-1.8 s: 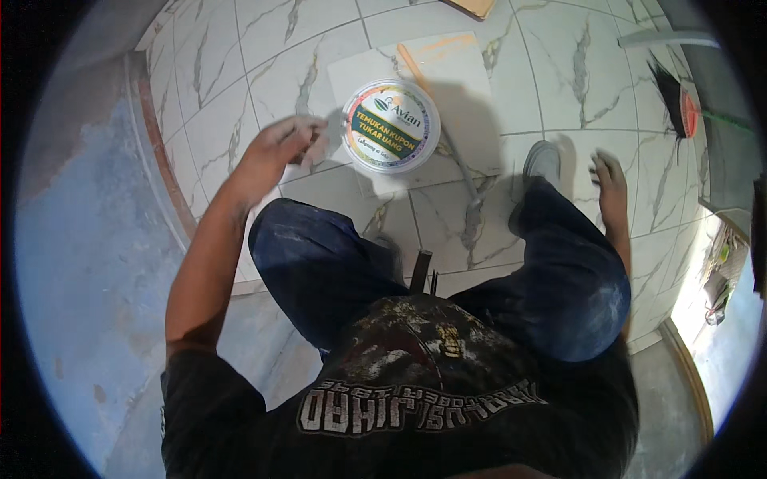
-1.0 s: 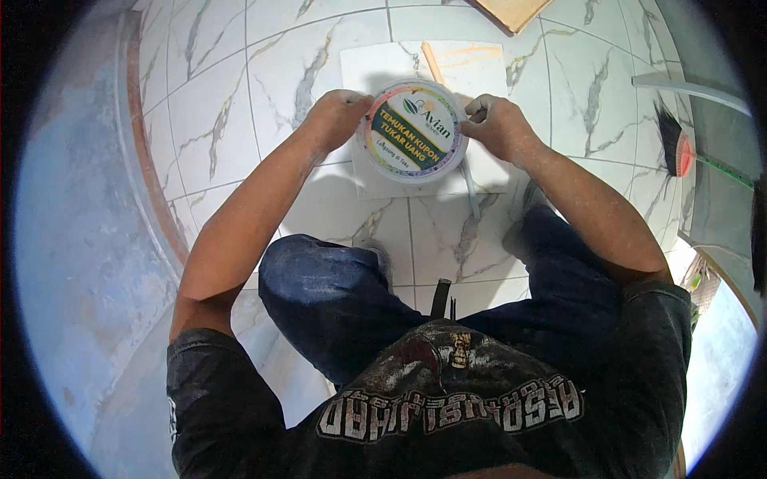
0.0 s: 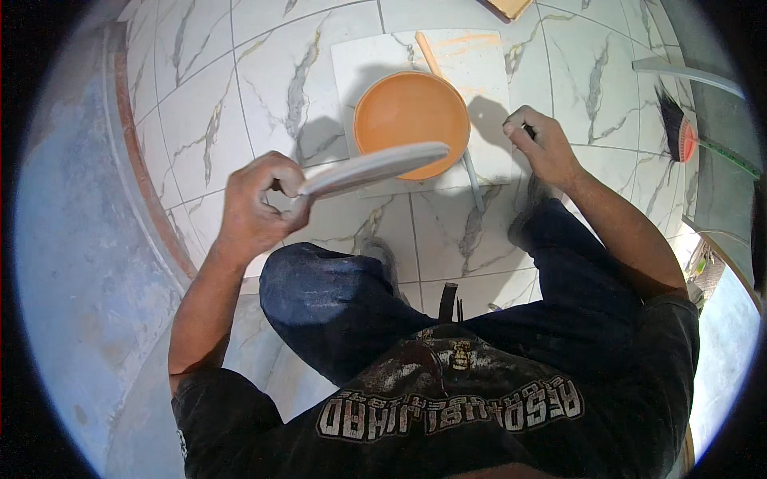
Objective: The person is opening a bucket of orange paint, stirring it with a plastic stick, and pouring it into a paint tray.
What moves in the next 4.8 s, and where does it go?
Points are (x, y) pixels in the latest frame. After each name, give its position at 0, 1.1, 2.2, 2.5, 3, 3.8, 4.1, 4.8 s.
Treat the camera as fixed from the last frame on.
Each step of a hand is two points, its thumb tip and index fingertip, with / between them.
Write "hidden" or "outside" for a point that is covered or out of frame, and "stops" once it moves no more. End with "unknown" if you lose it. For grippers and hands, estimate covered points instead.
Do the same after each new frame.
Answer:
round plastic paint bucket lid: (374, 169) (329, 46) (351, 44) (344, 69) (340, 79) stops
gray plastic stirring stick: (467, 162) (449, 71) (582, 54) (563, 37) (589, 65) (444, 403) (447, 170) (426, 183)
left hand: (307, 194)/(298, 184) (308, 75)/(297, 69) (330, 79)/(334, 75) (333, 106)/(336, 101) (337, 131)/(338, 118) (130, 233)/(137, 187) (177, 306)/(178, 263) (347, 478)/(327, 459)
right hand: (508, 134)/(509, 129) (466, 164)/(476, 163) (576, 124)/(581, 128) (567, 117)/(574, 118) (667, 196)/(654, 174) (614, 303)/(615, 263) (485, 131)/(493, 109) (439, 132)/(437, 125)

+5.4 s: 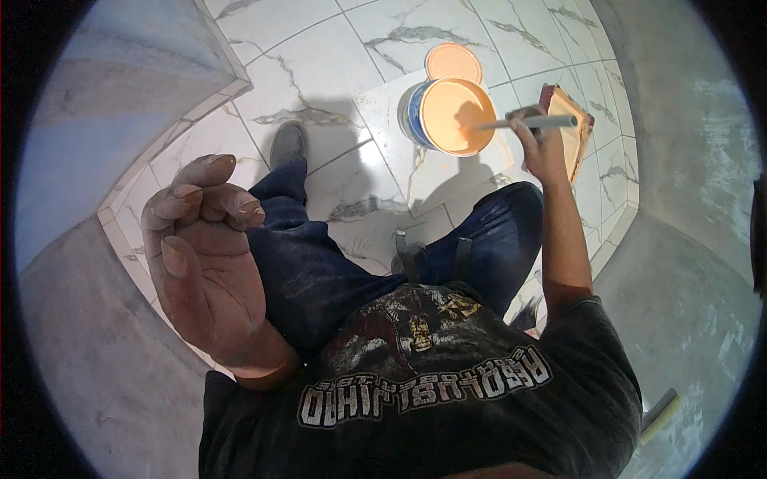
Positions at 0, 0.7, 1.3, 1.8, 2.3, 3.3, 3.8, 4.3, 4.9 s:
gray plastic stirring stick: (513, 123) (499, 94) (480, 115) (481, 116) (482, 119) (478, 120) (482, 133) (486, 138) (511, 102)
left hand: (164, 254)/(187, 187) (166, 249)/(198, 183) (159, 251)/(195, 182) (164, 249)/(200, 181) (162, 249)/(200, 184) (163, 251)/(202, 177) (158, 268)/(194, 189) (153, 277)/(180, 208) (152, 276)/(180, 207)
right hand: (513, 120)/(514, 119) (496, 98)/(497, 97) (483, 120)/(484, 118) (482, 120)/(484, 119) (485, 123)/(486, 122) (478, 121)/(478, 120) (485, 127)/(486, 124) (492, 132)/(491, 129) (510, 95)/(513, 98)

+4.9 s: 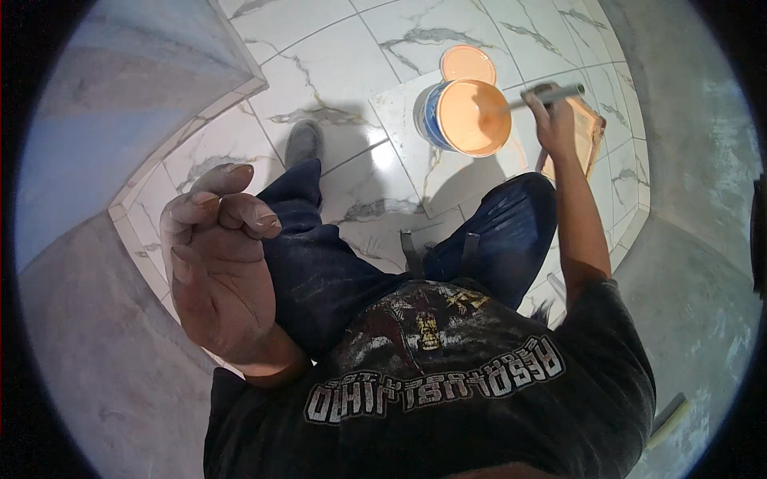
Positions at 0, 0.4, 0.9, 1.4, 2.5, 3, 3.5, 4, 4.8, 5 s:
gray plastic stirring stick: (526, 103) (531, 118) (531, 103) (522, 97) (499, 108) (497, 122) (499, 125) (499, 131) (503, 95) (517, 132)
left hand: (170, 260)/(204, 190) (182, 256)/(220, 175) (175, 253)/(213, 184) (187, 241)/(237, 165) (188, 226)/(239, 154) (204, 231)/(255, 148) (208, 211)/(262, 144) (192, 229)/(248, 159) (210, 225)/(258, 153) (201, 231)/(248, 160)
right hand: (525, 96)/(527, 98) (526, 113)/(529, 115) (530, 101)/(531, 102) (518, 98)/(521, 96) (503, 113)/(501, 111) (495, 129)/(493, 127) (500, 129)/(501, 129) (498, 133)/(501, 132) (502, 99)/(504, 100) (517, 130)/(519, 129)

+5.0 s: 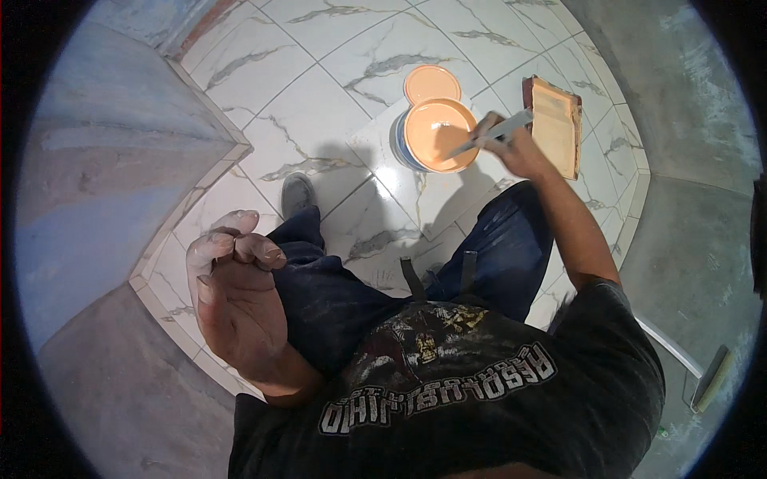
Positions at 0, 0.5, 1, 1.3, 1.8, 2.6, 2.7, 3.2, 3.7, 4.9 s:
gray plastic stirring stick: (482, 139) (485, 133) (487, 117) (450, 139) (457, 146) (445, 117) (449, 149) (502, 106) (553, 115) (550, 108)
right hand: (480, 137)/(483, 135) (481, 131)/(482, 129) (480, 117)/(484, 115) (451, 143)/(454, 141) (458, 144)/(461, 141) (446, 126)/(450, 125) (452, 146)/(456, 144) (512, 100)/(514, 98) (602, 112)/(603, 105) (582, 100)/(583, 92)

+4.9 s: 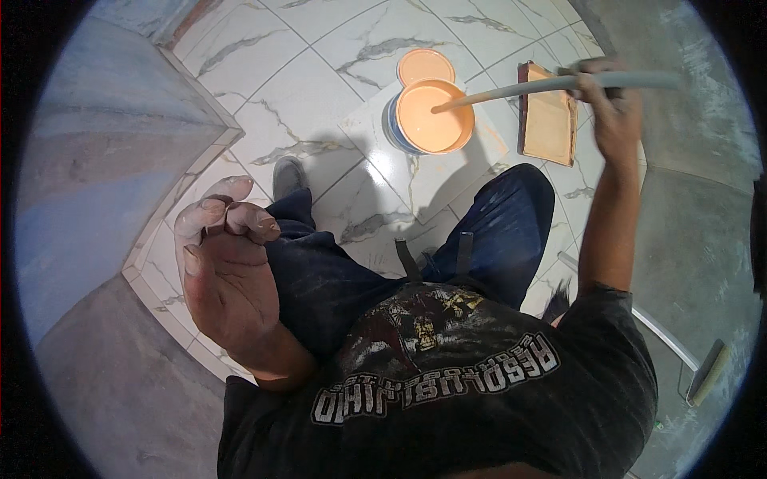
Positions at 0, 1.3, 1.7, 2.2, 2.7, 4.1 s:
gray plastic stirring stick: (545, 85) (473, 103) (460, 99) (477, 111) (501, 129) (487, 129)
left hand: (183, 265)/(214, 200) (171, 260)/(201, 204) (172, 256)/(208, 198) (233, 89)/(284, 58) (460, 18)/(460, 25) (435, 44)/(426, 65)
right hand: (577, 77)/(578, 70) (470, 72)/(464, 91) (460, 75)/(457, 93) (478, 82)/(471, 101) (506, 105)/(496, 116) (506, 109)/(494, 120)

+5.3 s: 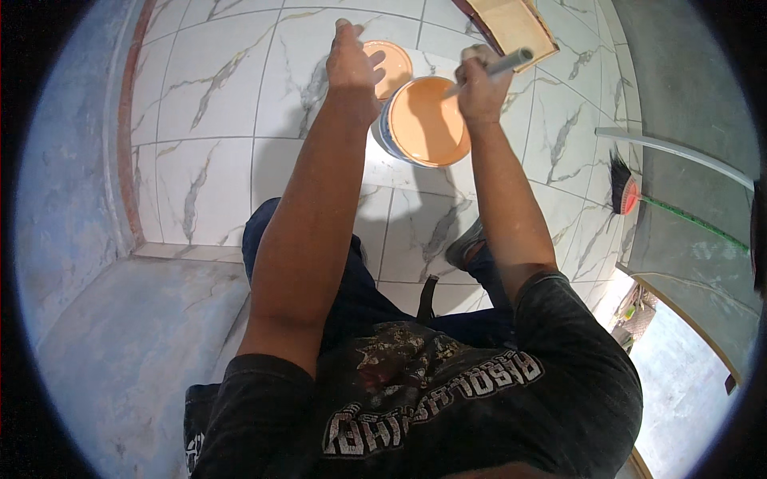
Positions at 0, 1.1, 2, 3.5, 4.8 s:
gray plastic stirring stick: (477, 77) (454, 93) (474, 74) (496, 73) (448, 130)
left hand: (343, 24)/(357, 34) (306, 13)/(342, 12) (292, 8)/(334, 3) (312, 4)/(356, 3) (299, 8)/(347, 7)
right hand: (464, 58)/(466, 76) (450, 75)/(453, 93) (468, 58)/(470, 76) (492, 47)/(490, 63) (438, 112)/(445, 127)

